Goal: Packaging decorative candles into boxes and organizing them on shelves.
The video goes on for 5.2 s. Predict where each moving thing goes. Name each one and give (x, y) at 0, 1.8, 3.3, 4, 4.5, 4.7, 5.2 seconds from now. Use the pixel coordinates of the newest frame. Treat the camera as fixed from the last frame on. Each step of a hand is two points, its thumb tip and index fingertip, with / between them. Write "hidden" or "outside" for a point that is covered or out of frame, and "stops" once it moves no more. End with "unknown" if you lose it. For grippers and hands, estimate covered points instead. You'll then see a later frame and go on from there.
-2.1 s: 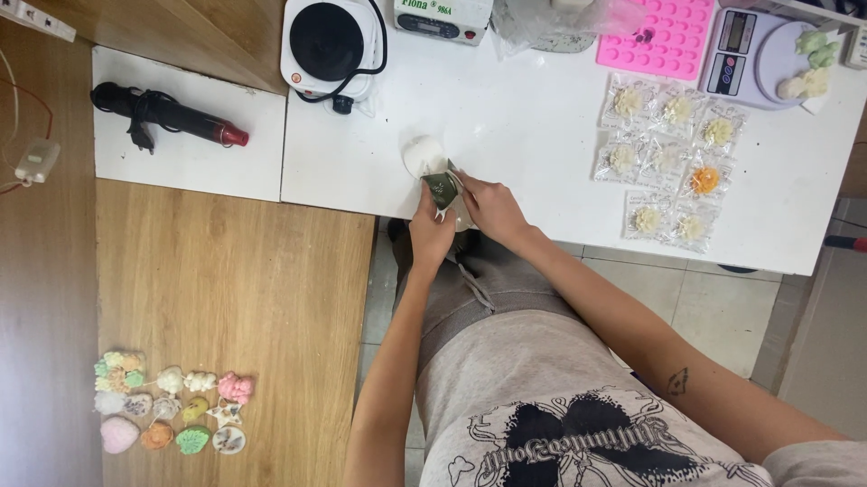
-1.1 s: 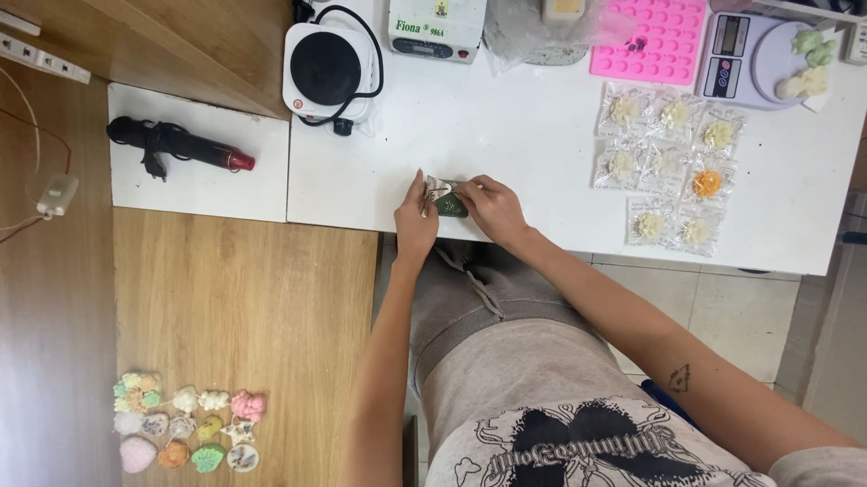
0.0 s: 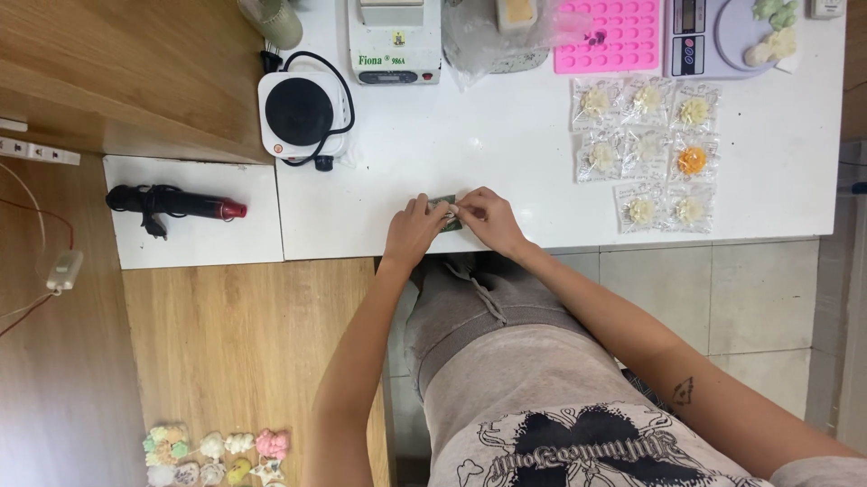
green and white patterned gift box: (444, 212) (448, 201) (473, 189) (473, 194) (458, 188) (425, 180) (430, 208)
left hand: (441, 217)/(438, 205) (432, 215)/(414, 203) (456, 205)/(454, 179) (450, 194)/(470, 186) (436, 193)/(450, 180) (407, 189)/(419, 174) (395, 243)/(388, 247)
right hand: (456, 210)/(457, 206) (460, 197)/(455, 189) (482, 194)/(481, 185) (483, 192)/(484, 192) (484, 194)/(489, 197) (507, 208)/(504, 210) (453, 229)/(453, 229)

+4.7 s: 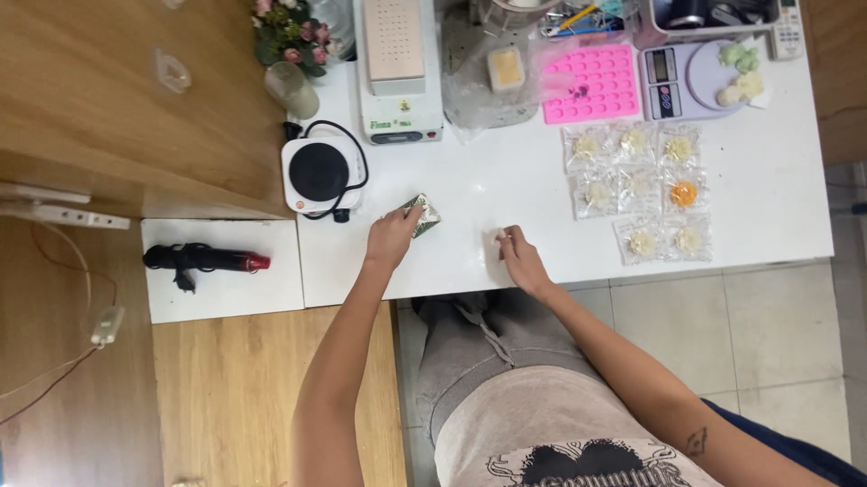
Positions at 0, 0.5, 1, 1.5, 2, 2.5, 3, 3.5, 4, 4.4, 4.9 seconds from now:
green and white patterned gift box: (421, 214) (450, 206) stops
stack of unfolded petal-shaped boxes: hidden hidden outside outside outside outside outside outside (509, 268) (527, 194) (505, 174)
left hand: (407, 226)/(417, 211) (397, 276)/(391, 280) outside outside outside outside outside outside (480, 477)/(446, 463) (527, 340)/(503, 320) (512, 250)/(491, 226)
right hand: (501, 236)/(500, 239) (450, 257)/(450, 258) (359, 376)/(362, 371) outside outside outside outside outside (539, 320)/(551, 296) (536, 242)/(554, 232) (519, 203)/(564, 187)

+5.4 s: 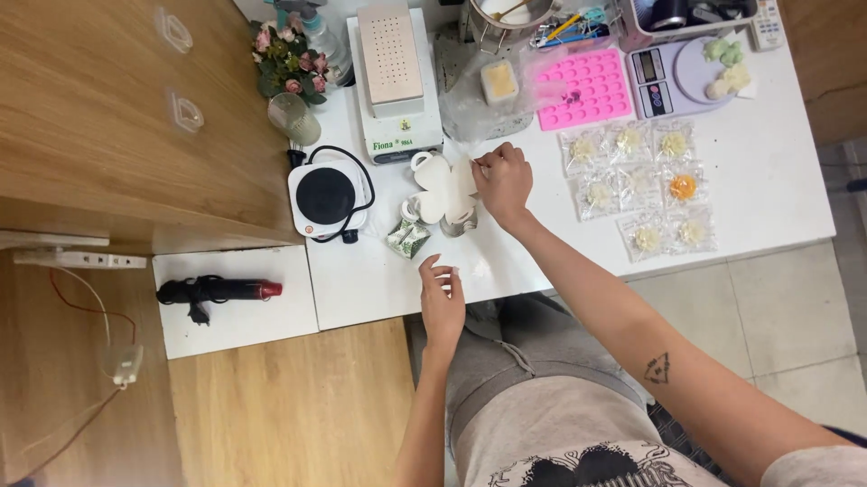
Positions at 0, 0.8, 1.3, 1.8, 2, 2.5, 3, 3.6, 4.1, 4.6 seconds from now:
green and white patterned gift box: hidden (561, 219) (549, 219) (558, 221) (555, 222) (543, 223) (538, 225) (548, 221) (543, 234) (537, 221)
cream flower candle in clear wrapper: (646, 237) (646, 237) (646, 237) (633, 226) (634, 223) (540, 237) (529, 231) (540, 229) (532, 238) hidden
left hand: (455, 272)/(438, 255) (557, 240)/(551, 227) (551, 232)/(541, 216) (553, 236)/(539, 218) (557, 240)/(535, 218) (560, 257)/(518, 219) (558, 258)/(513, 224) (556, 251)/(519, 219) (511, 241)/(507, 235) (543, 240)/(516, 234)
right hand: (477, 166)/(481, 167) (572, 199)/(566, 171) (656, 217)/(669, 208) (642, 230)/(675, 202) (648, 223)/(670, 200) (563, 235)/(564, 210) (545, 227)/(555, 209) (575, 220)/(577, 198) (578, 220)/(578, 219) (564, 233)/(559, 219)

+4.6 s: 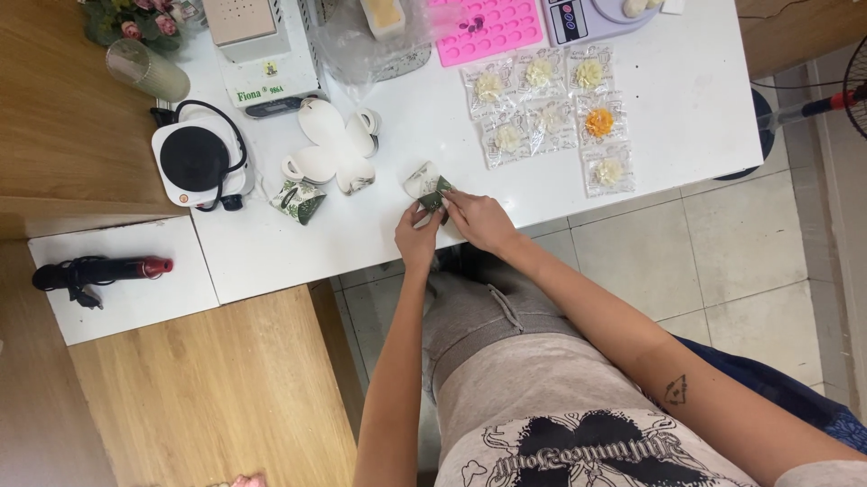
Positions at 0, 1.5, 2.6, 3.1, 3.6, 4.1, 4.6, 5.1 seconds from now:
green and white patterned gift box: (429, 191) (444, 197) (443, 194) (447, 192) (450, 193) (448, 185) (436, 206) (432, 217)
cream flower candle in clear wrapper: hidden hidden hidden hidden hidden hidden (444, 230) (428, 241)
left hand: (440, 209)/(418, 201) (437, 207)/(432, 188) (420, 204)/(444, 188) (426, 200)/(439, 188) (425, 198)/(448, 185) (421, 188)/(436, 182) (423, 214)/(418, 198) (438, 251)/(404, 251)
right hand: (451, 205)/(447, 190) (455, 199)/(452, 189) (455, 190)/(463, 190) (460, 184)/(467, 189) (459, 188)/(461, 186) (471, 182)/(462, 161) (456, 195)/(432, 178) (449, 205)/(446, 200)

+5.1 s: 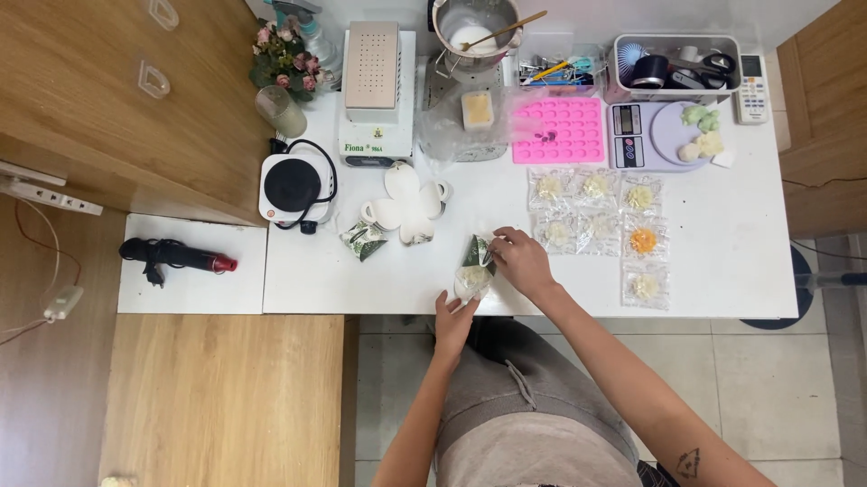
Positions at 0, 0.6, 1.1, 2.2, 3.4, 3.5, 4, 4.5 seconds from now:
green and white patterned gift box: (475, 265) (485, 261) (495, 254) (500, 260) (428, 284) (385, 284) (312, 254) (326, 248)
cream flower candle in clear wrapper: (471, 280) (472, 262) hidden hidden hidden hidden hidden hidden
left hand: (474, 298)/(441, 293) (470, 274)/(448, 257) (477, 257)/(472, 239) (490, 260)/(509, 256) (403, 292)/(409, 279) (362, 293)/(364, 283) (308, 267)/(292, 257) (387, 274)/(364, 264)
right hand: (495, 256)/(493, 250) (503, 262)/(506, 253) (506, 257)/(505, 249) (518, 258)/(517, 261) (452, 242)/(460, 243) (442, 212)/(455, 207) (430, 191)/(428, 175) (459, 177)/(455, 162)

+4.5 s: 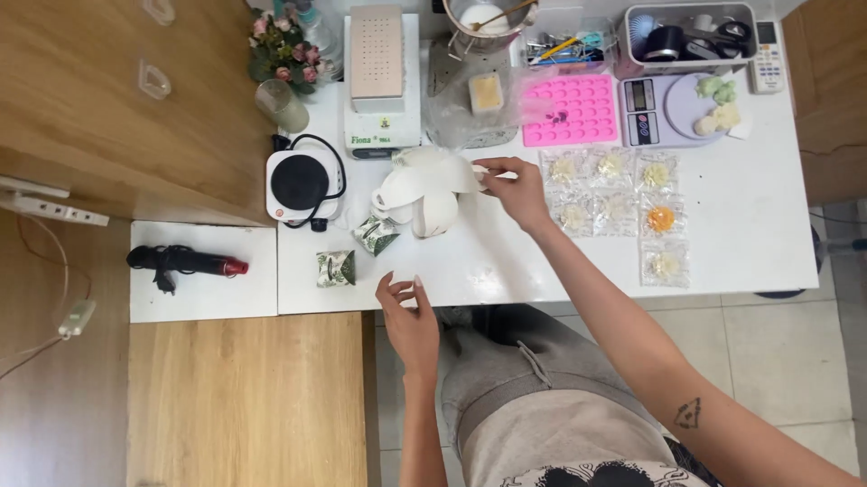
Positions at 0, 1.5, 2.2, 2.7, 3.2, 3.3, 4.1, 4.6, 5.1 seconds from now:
green and white patterned gift box: (431, 173) (504, 247) (497, 254) (512, 248) (508, 241) (508, 240) (504, 225) (513, 225) (518, 228)
cream flower candle in clear wrapper: (664, 265) (651, 229) (506, 240) (510, 248) (509, 240) (510, 239) (505, 228) (502, 221) hidden
left hand: (418, 282)/(393, 273) (480, 252)/(457, 249) (471, 259)/(463, 249) (477, 256)/(456, 245) (481, 259)/(466, 247) (485, 256)/(472, 243) (517, 257)/(494, 230) (487, 244)/(459, 216) (499, 238)/(498, 211)
right hand: (485, 178)/(480, 163) (653, 233)/(663, 226) (512, 256)/(511, 228) (544, 238)/(557, 217) (546, 234)/(546, 235) (545, 232)/(544, 231) (520, 247)/(516, 225) (532, 228)/(530, 221) (527, 230)/(524, 224)

